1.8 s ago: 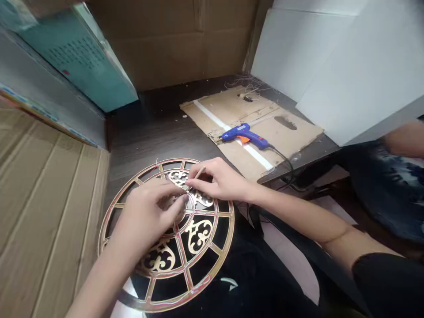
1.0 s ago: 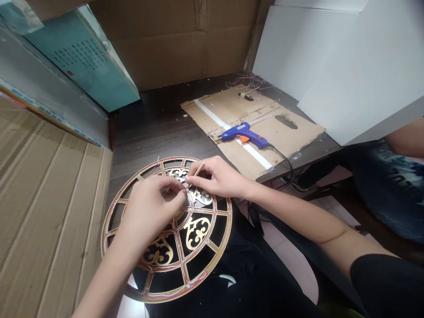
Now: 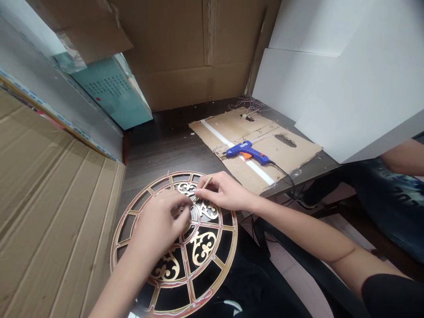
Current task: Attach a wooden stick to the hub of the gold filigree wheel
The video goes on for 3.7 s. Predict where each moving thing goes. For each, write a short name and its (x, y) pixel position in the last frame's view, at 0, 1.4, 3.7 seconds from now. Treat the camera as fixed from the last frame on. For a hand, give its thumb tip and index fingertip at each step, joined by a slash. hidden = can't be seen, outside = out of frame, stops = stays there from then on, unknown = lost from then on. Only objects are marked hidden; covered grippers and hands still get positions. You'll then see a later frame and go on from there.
gold filigree wheel: (179, 223) (179, 223) (187, 219)
thin wooden stick: (204, 185) (204, 186) (255, 207)
right hand: (195, 195)/(198, 198) (195, 194)/(198, 199) (245, 201)/(234, 198)

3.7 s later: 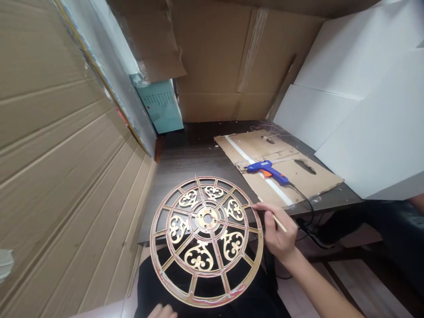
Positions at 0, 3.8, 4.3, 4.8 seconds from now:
gold filigree wheel: (207, 219) (208, 215) (204, 210) (199, 214)
thin wooden stick: (276, 220) (267, 225) (263, 228) (255, 222)
right hand: (266, 213)/(257, 207) (261, 226)/(250, 217) (255, 226)/(247, 218) (254, 222)/(243, 214)

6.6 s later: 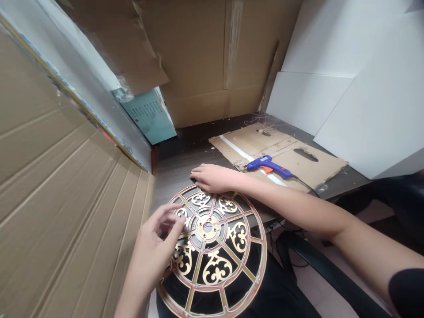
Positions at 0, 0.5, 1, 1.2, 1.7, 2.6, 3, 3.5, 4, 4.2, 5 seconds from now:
thin red and white wire: (181, 216) (187, 220) (185, 216) (187, 214) (187, 192) (195, 193) (198, 194) (194, 203) stops
left hand: (187, 216)/(183, 208) (184, 213)/(182, 207) (175, 214)/(182, 215) (175, 213)/(184, 215) (189, 215)/(192, 210) (195, 216)/(197, 216) (196, 215)/(197, 215) (195, 215)/(195, 219) (195, 212)/(193, 217) (195, 213)/(194, 217) (190, 217)/(194, 219)
right hand: (196, 184)/(195, 183) (188, 226)/(187, 224) (192, 218)/(193, 221) (193, 212)/(195, 214) (197, 209)/(196, 210) (202, 208)/(201, 211) (203, 208)/(201, 211) (200, 210)/(198, 212) stops

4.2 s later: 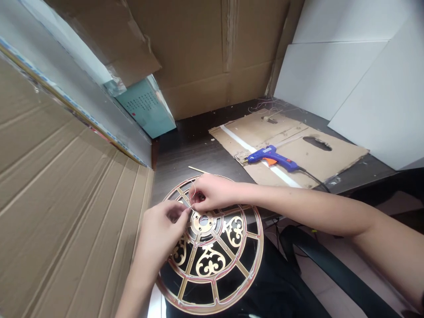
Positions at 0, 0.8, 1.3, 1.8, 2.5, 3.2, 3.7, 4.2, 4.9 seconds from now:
thin red and white wire: (191, 197) (190, 198) (191, 197) (192, 194) (191, 197) (194, 198) (199, 206) (193, 217) (188, 218)
left hand: (189, 208)/(189, 211) (184, 212)/(189, 214) (182, 213)/(188, 215) (184, 215)/(189, 217) (184, 216)/(190, 221) (190, 214)/(192, 214) (194, 217)/(192, 215) (189, 220)/(192, 214) (182, 232)/(187, 220)
right hand: (195, 205)/(194, 208) (194, 206)/(193, 209) (195, 206)/(194, 208) (196, 205)/(193, 207) (195, 205)/(195, 206) (194, 205)/(193, 209) (200, 210)/(199, 214) (198, 239)/(200, 223) (200, 287)/(190, 214)

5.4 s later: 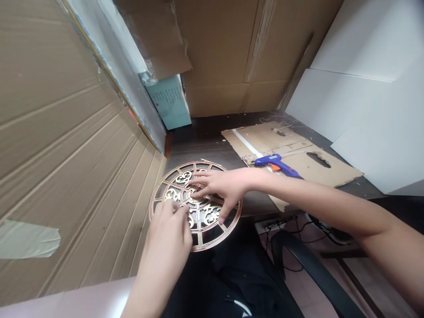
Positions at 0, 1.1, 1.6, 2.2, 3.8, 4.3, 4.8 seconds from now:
thin wooden stick: (207, 162) (207, 162) (207, 162) (207, 162) hidden (211, 196) (208, 199)
left hand: (184, 215)/(190, 212) (193, 211)/(206, 206) (192, 210)/(203, 206) (197, 210)/(206, 204) (200, 213)/(205, 209) stops
right hand: (220, 223)/(192, 199) (203, 203)/(200, 198) stops

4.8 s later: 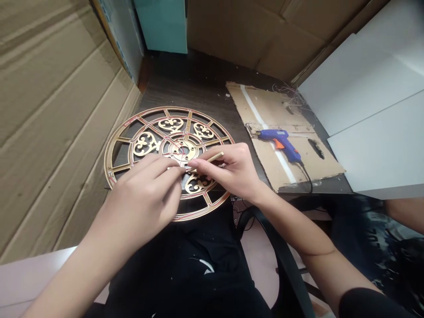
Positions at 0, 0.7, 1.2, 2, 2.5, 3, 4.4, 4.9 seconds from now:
thin wooden stick: (206, 161) (202, 148) (208, 153) (215, 162) (215, 165) (216, 168) (217, 167) (215, 170)
right hand: (188, 165)/(194, 173) (181, 156)/(205, 166) (185, 159)/(202, 169) (200, 164)/(197, 168) (200, 166)/(198, 170) (201, 168)/(198, 173) (202, 168)/(199, 173) (200, 172)/(197, 175)

